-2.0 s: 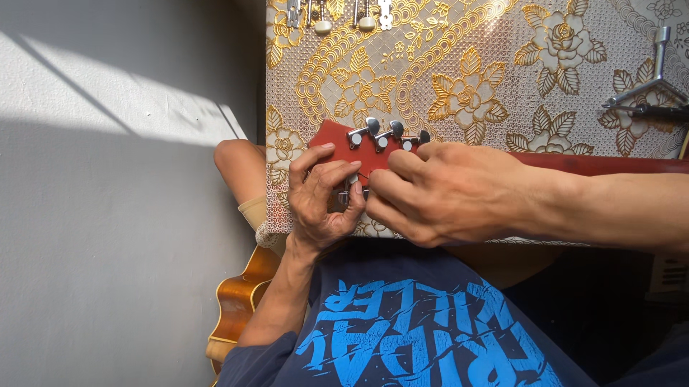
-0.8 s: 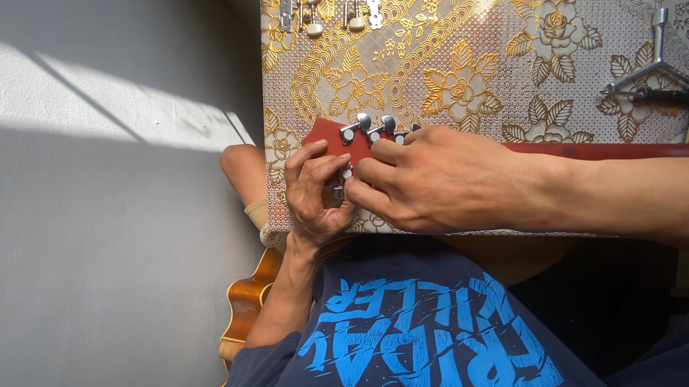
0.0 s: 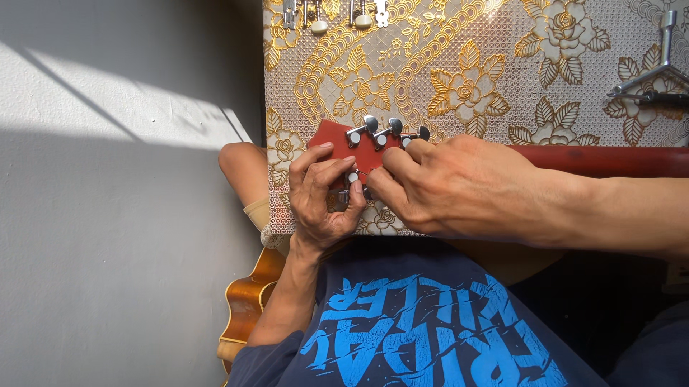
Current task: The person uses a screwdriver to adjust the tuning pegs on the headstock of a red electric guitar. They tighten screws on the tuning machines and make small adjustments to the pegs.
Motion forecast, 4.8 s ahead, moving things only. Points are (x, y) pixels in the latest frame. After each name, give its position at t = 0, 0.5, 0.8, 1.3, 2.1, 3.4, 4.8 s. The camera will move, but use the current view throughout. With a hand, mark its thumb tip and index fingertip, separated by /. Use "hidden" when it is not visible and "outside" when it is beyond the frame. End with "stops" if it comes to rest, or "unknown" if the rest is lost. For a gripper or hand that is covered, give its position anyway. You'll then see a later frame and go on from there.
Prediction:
small red-handled screwdriver: (365, 173) (382, 182) (490, 91) (486, 95) (480, 94) stops
tiny metal screw: hidden hidden hidden hidden hidden (450, 36) (486, 128)
left hand: (354, 179)/(351, 160) (357, 178)/(351, 159) (360, 179)/(354, 159) (355, 171)/(351, 153) (302, 161)/(294, 142) (375, 121)/(383, 99) (404, 129)/(417, 111)
right hand: (397, 175)/(401, 179) (392, 171)/(408, 166) (497, 102)/(506, 102) (483, 106)/(494, 100) outside (454, 39)/(458, 38) (485, 132)/(506, 111)

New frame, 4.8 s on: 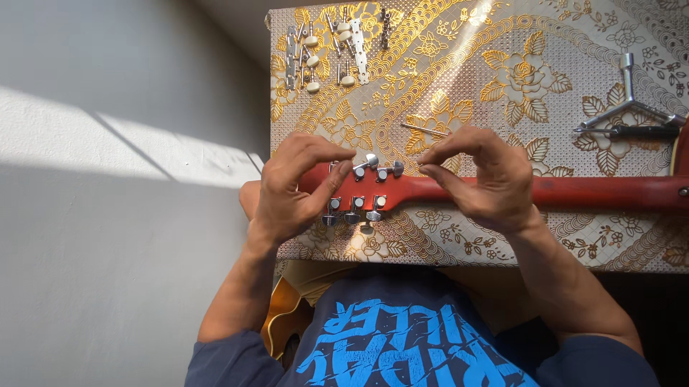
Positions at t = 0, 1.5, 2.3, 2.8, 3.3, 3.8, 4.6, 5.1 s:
small red-handled screwdriver: (439, 133) (442, 138) (403, 210) (401, 211) (402, 212) (402, 213) (401, 213) (366, 181)
tiny metal screw: (419, 164) (319, 198) (342, 204) (342, 206) (342, 204) (343, 204) (343, 204) (343, 184)
left hand: (351, 166)/(356, 152) (313, 200)/(313, 194) (336, 209)/(335, 201) (337, 209)/(336, 203) (337, 209)/(337, 202) (338, 209)/(337, 202) (340, 207)/(339, 201) (341, 186)/(344, 180)
right hand: (421, 167)/(430, 150) (446, 143)/(442, 141) (422, 214)/(417, 210) (422, 214)/(417, 210) (422, 214)/(414, 212) (418, 214)/(413, 212) (419, 215)/(409, 225) (369, 177)/(371, 182)

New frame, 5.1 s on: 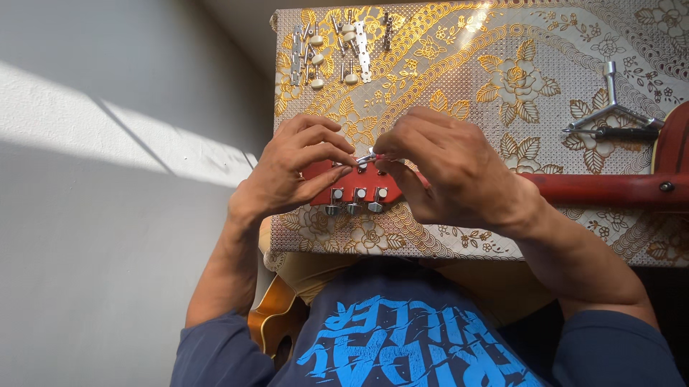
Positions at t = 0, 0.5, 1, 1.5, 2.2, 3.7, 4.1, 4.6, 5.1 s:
small red-handled screwdriver: (379, 158) (365, 151) (360, 154) (353, 160) (349, 156) (346, 163) (347, 166) hidden hidden
left hand: (350, 170)/(353, 164) (345, 169)/(346, 163) (343, 169)/(341, 167) (337, 155)/(345, 142) (333, 159)/(335, 135) (338, 163)/(340, 164) (338, 171)/(333, 160) (341, 173)/(334, 155) (340, 178)/(336, 154)
right hand: (382, 155)/(385, 158) (366, 150)/(361, 146) (358, 155)/(355, 147) (352, 160)/(359, 158) (332, 171)/(374, 151) (340, 173)/(376, 159) (371, 170)/(371, 164) (356, 169)/(371, 157) (360, 173)/(354, 165)

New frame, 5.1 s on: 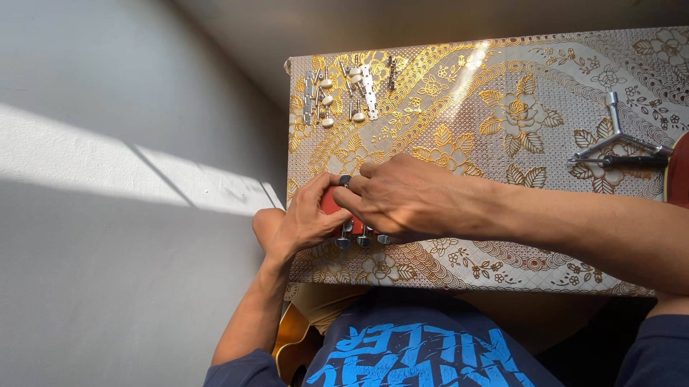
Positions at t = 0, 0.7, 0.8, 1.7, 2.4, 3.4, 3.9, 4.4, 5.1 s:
right hand: (367, 210)/(361, 201) (370, 207)/(360, 193) (372, 208)/(361, 195) (381, 198)/(368, 190) (378, 205)/(360, 195) (378, 204)/(363, 191) (380, 217)/(359, 198) (378, 207)/(365, 198) (378, 217)/(360, 200)

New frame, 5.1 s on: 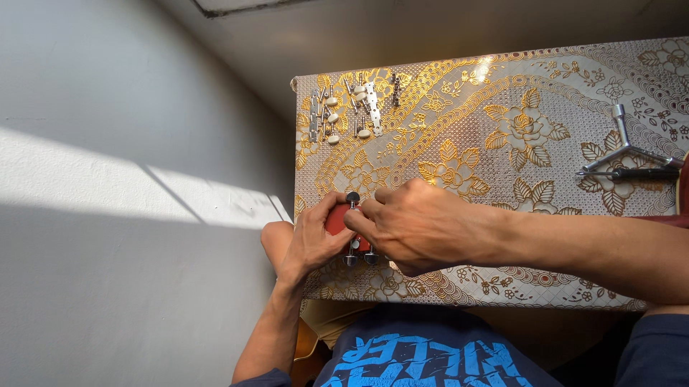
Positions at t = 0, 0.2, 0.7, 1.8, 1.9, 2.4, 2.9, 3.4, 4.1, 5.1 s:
right hand: (385, 237)/(367, 219) (377, 227)/(366, 217) (387, 233)/(372, 216) (382, 233)/(374, 211) (385, 235)/(375, 213) (386, 230)/(367, 217) (392, 234)/(379, 219) (380, 223)/(377, 215) (386, 229)/(370, 214) (391, 240)/(380, 219)

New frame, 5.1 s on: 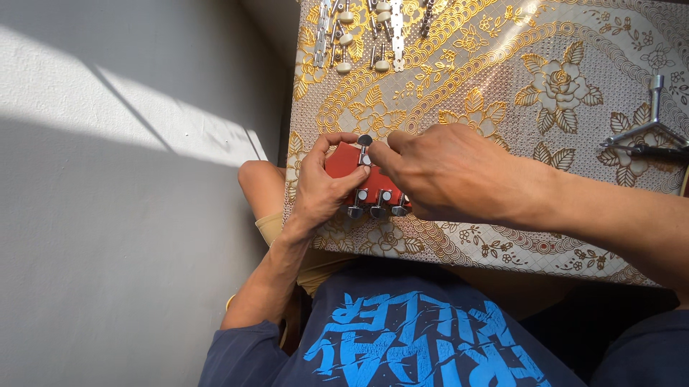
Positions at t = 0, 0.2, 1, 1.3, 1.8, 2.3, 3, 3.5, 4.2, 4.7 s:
right hand: (409, 192)/(402, 166) (404, 173)/(405, 160) (406, 189)/(395, 155) (402, 206)/(403, 167) (392, 177)/(386, 170) (397, 180)/(386, 156) (407, 177)/(388, 166) (406, 180)/(392, 167) (406, 179)/(388, 163) (393, 163)/(398, 152)

